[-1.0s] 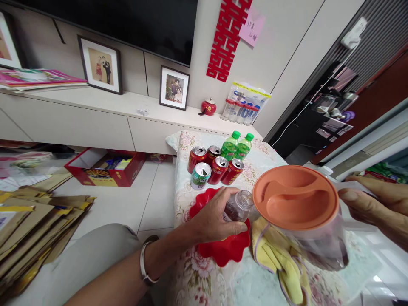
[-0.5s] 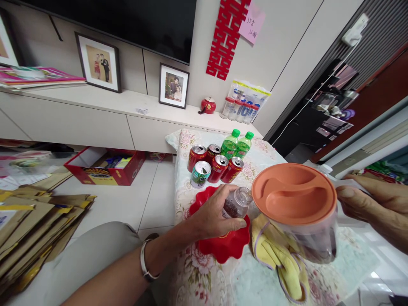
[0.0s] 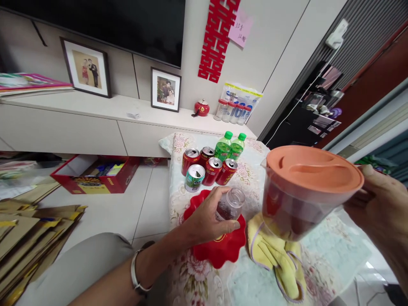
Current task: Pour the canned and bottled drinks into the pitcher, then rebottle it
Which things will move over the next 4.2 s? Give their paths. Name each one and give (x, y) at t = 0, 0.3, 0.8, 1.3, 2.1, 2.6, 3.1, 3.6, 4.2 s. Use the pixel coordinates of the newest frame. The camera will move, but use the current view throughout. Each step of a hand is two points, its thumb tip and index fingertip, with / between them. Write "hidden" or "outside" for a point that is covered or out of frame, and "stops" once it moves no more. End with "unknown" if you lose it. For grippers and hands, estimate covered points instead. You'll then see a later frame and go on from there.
clear pitcher with orange lid: (287, 186) (287, 175) (262, 177) (267, 179) stops
small clear bottle of dark drink: (230, 207) (228, 208) (228, 209) (224, 212) (233, 218) (236, 216) (236, 216) (233, 216) (233, 217)
white bottle cap: hidden hidden hidden hidden (285, 217) (289, 209) (257, 204) (254, 206) (255, 209)
left hand: (238, 226)/(235, 195) (238, 225)/(233, 195) (241, 225)/(234, 197) (233, 218)/(223, 192) (246, 229)/(228, 195) (247, 226)/(232, 197) (250, 224)/(234, 199) (247, 223)/(231, 200) (245, 222)/(230, 199)

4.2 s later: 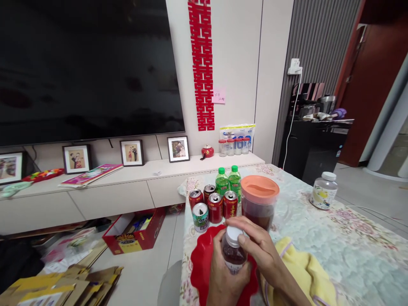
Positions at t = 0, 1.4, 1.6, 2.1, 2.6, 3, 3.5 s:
right hand: (237, 235)/(225, 224) (235, 242)/(231, 211) (239, 240)/(229, 212) (232, 243)/(229, 215) (236, 240)/(229, 215) (233, 241)/(226, 220) (231, 239)/(227, 225)

